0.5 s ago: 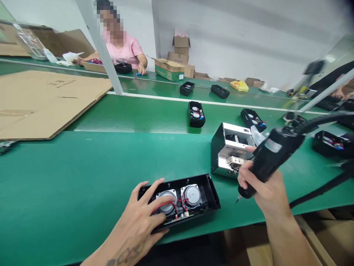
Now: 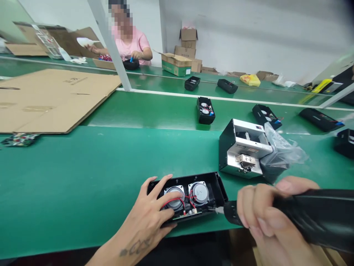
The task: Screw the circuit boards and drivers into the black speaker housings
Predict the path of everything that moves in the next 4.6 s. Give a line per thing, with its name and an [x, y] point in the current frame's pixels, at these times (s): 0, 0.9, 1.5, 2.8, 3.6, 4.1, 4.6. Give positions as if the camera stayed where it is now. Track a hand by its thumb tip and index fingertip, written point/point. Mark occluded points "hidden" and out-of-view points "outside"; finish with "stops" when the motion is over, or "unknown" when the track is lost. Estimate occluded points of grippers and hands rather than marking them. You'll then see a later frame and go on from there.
black electric screwdriver: [299, 216] [271, 223] outside [237, 186] [240, 187] [235, 199] [326, 184]
black speaker housing with two drivers: [187, 197] [187, 198] [190, 190] [184, 189] [186, 189] [192, 187] [190, 190]
left hand: [178, 223]/[171, 219] [177, 223]/[170, 220] [183, 211]/[177, 209] [186, 205]/[187, 197] [187, 205]/[185, 202] [186, 210]/[183, 206] [182, 214]/[175, 208]
right hand: [274, 211]/[287, 196] [221, 210]/[235, 209] [289, 137]/[309, 139] [178, 194]/[189, 180] [181, 191]/[190, 183] [202, 200]/[210, 188] [303, 168]/[309, 156]

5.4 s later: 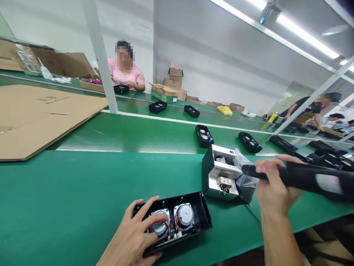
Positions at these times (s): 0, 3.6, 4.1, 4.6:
black electric screwdriver: [301, 177] [233, 176] stops
black speaker housing with two drivers: [173, 220] [159, 133] stops

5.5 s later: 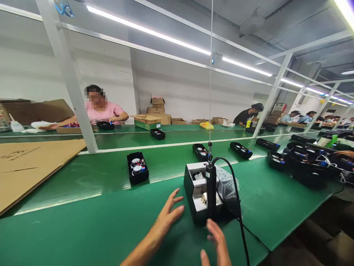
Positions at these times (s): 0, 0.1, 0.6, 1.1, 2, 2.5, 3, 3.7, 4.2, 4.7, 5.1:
left hand: [181, 200]/[177, 188] [163, 200]/[162, 188] [145, 204]/[143, 192] [143, 211]/[147, 197] [142, 209]/[148, 199] [145, 213]/[151, 201] [145, 213]/[153, 203] [147, 212]/[153, 204] [146, 214]/[153, 205] [145, 219]/[152, 213] [144, 218]/[152, 211]
right hand: [201, 241]/[205, 220] [168, 255]/[167, 228] [141, 217]/[133, 201] [142, 218]/[131, 207] [142, 219]/[132, 210] unknown

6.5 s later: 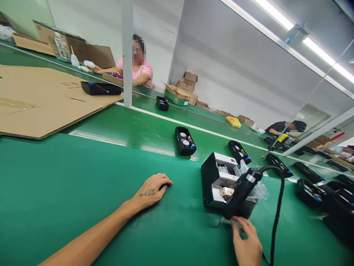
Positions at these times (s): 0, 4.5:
right hand: [233, 217]/[233, 217] [171, 184]/[171, 174]

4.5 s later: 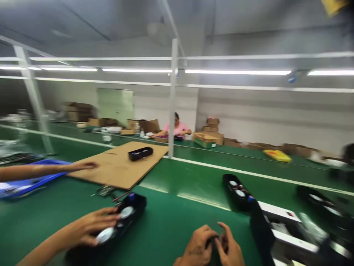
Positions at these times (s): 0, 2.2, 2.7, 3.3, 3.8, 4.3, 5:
black speaker housing with two drivers: [112, 229] outside outside outside outside outside outside
left hand: [213, 246]/[221, 239] outside/[177, 260] outside outside outside outside outside
right hand: [216, 238]/[215, 225] outside unknown

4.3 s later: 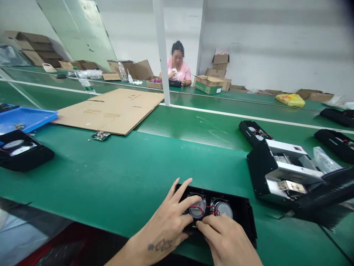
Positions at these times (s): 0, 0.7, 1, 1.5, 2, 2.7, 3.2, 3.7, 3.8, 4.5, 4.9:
black speaker housing with two drivers: [211, 214] [211, 200] [213, 200] [211, 197] [212, 194] [212, 195] [213, 194] [213, 195] [212, 197] [212, 197] [216, 200]
left hand: [183, 225]/[194, 225] [198, 217]/[189, 204] [198, 216]/[190, 206] [199, 215]/[192, 205] [201, 214]/[193, 203] [199, 215]/[191, 203] [201, 215]/[194, 204] [199, 214]/[192, 203] [199, 213]/[193, 203] [199, 214]/[193, 206] [198, 220]/[195, 210]
right hand: [212, 233]/[196, 228] [210, 209]/[204, 210] [206, 212]/[202, 209] [205, 210]/[203, 210] [203, 208]/[200, 203] [203, 209]/[196, 202] [206, 212]/[202, 205] [208, 209]/[202, 201] [207, 208]/[204, 204] [202, 207]/[198, 197] [209, 210]/[203, 197]

